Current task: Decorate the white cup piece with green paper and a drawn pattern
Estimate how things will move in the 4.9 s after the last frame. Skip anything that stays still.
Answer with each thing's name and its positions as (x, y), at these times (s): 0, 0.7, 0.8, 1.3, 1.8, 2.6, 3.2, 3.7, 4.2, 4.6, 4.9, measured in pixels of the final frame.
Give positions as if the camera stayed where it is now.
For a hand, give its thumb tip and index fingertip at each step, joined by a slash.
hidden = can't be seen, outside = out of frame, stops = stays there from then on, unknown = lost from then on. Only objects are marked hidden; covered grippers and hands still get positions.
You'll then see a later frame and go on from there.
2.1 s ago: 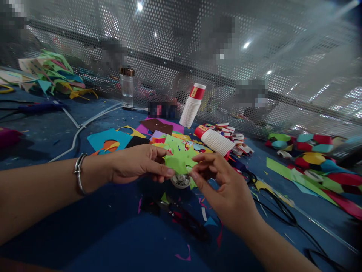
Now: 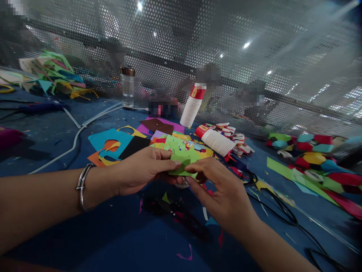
small green paper piece: (183, 168) (183, 173) (183, 171) (183, 173) (181, 172) (183, 174) (186, 177) (187, 176) (191, 168) (190, 172) (189, 175)
left hand: (188, 164)/(192, 169) (184, 173)/(185, 188) (190, 183)/(188, 190) (187, 180)/(188, 187) (184, 179)/(183, 187) (180, 178)/(180, 178) (179, 183)/(176, 184) (183, 184)/(179, 184) (181, 178)/(176, 175) (185, 179)/(181, 177) (184, 182)/(182, 180)
right hand: (190, 178)/(185, 172) (193, 175)/(192, 181) (193, 176)/(192, 181) (192, 177)/(193, 182) (191, 176)/(190, 181) (191, 183)/(188, 187) (192, 184)/(189, 188) (194, 185)/(191, 189) (198, 179)/(198, 183) (196, 180)/(197, 184) (192, 183)/(196, 188)

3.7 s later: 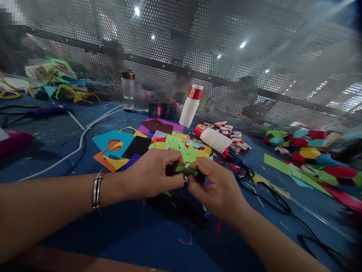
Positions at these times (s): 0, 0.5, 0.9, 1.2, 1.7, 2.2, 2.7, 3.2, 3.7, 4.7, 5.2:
small green paper piece: (186, 170) (189, 163) (189, 166) (187, 169) (187, 169) (188, 166) (179, 153) (176, 149) stops
black thread snips: (182, 209) (182, 209) (182, 209) (182, 209) (182, 209) (182, 209) (182, 209) (182, 205) (186, 199) (198, 170) (199, 170)
left hand: (182, 177)/(178, 177) (181, 172)/(175, 169) (184, 173)/(180, 171) (183, 175)/(182, 174) (183, 175)/(180, 174) (184, 171)/(179, 168) (176, 156)/(172, 151) (172, 150)/(169, 146) (167, 146)/(168, 146) (169, 148)/(168, 149) (169, 150)/(168, 150)
right hand: (192, 177)/(190, 181) (196, 173)/(196, 176) (194, 173)/(195, 177) (190, 176)/(194, 181) (191, 177)/(195, 182) (194, 174)/(199, 179) (195, 178)/(193, 182) (180, 206)/(186, 204) (188, 203)/(190, 206) (194, 162)/(194, 178) (195, 162)/(196, 176)

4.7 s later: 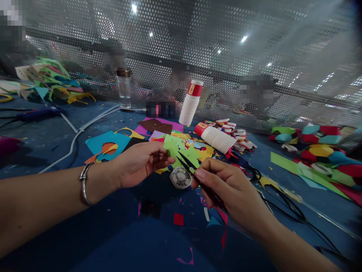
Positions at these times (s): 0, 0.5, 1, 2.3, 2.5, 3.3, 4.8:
small green paper piece: (171, 150) (172, 150) hidden (183, 161) (183, 160) (178, 154) (185, 173)
right hand: (194, 168)/(195, 185) (195, 167)/(196, 183) (195, 168)/(197, 181) (195, 165)/(195, 177) (195, 164)/(199, 186) (194, 164)/(189, 186) (199, 161)/(198, 184)

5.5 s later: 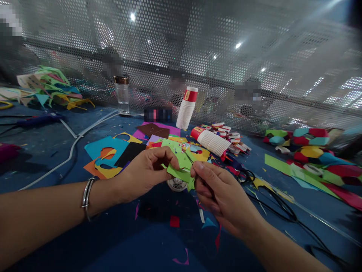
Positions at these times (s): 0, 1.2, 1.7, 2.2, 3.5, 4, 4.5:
small green paper piece: (180, 173) (184, 170) (174, 158) (165, 152) (172, 159) (171, 160) (172, 164)
black thread snips: (199, 172) (200, 170) (199, 168) (191, 177) (190, 179) stops
left hand: (179, 176)/(176, 169) (186, 177)/(186, 173) (174, 162)/(172, 158) (164, 152)/(159, 151) (174, 166)/(176, 160) (173, 168)/(171, 155) (175, 171)/(167, 153)
right hand: (193, 160)/(197, 180) (185, 174)/(192, 176) (189, 167)/(191, 179) (189, 167)/(183, 188) (188, 169)/(187, 193) (188, 170)/(189, 193) (187, 171)/(190, 196)

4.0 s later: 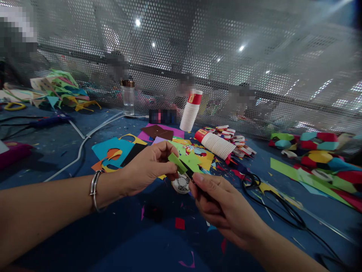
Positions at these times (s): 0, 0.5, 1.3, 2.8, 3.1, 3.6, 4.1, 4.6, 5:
small green paper piece: (178, 162) (179, 166) (181, 174) (177, 187) (184, 180) (187, 179) stops
black thread snips: (196, 181) (197, 183) (195, 186) hidden (193, 215) stops
left hand: (180, 171)/(177, 158) (182, 173)/(173, 155) (182, 183)/(177, 160) (177, 193)/(180, 182) (185, 184)/(179, 181) (188, 188)/(181, 182) (189, 182)/(182, 184) (188, 179)/(181, 179) (190, 183)/(183, 183)
right hand: (194, 172)/(196, 196) (193, 173)/(197, 199) (189, 175)/(196, 201) (189, 198)/(179, 198) (188, 189)/(185, 193) (188, 183)/(190, 189) (188, 181)/(192, 188) (188, 179)/(188, 181) (189, 181)/(188, 185)

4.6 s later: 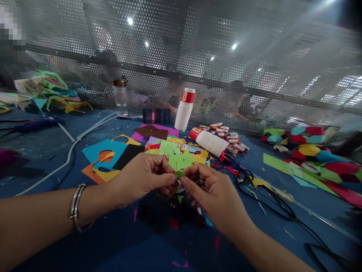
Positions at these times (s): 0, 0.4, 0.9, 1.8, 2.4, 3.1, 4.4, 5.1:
small green paper piece: (179, 175) (179, 176) (178, 177) (170, 166) (162, 154) (163, 158) (163, 164) (163, 178)
black thread snips: (187, 214) (187, 214) (187, 214) (186, 203) (195, 198) (188, 183) (184, 186) (182, 194)
left hand: (180, 178)/(173, 178) (181, 182)/(175, 182) (182, 184)/(174, 189) (173, 167)/(167, 166) (163, 152)/(157, 152) (165, 157)/(160, 153) (164, 163)/(161, 159) (166, 177)/(163, 172)
right hand: (180, 178)/(180, 180) (180, 180)/(180, 184) (178, 183)/(180, 187) (177, 195)/(182, 204) (186, 200)/(186, 205) (183, 187)/(184, 178) (181, 188)/(175, 177) (178, 198)/(170, 186)

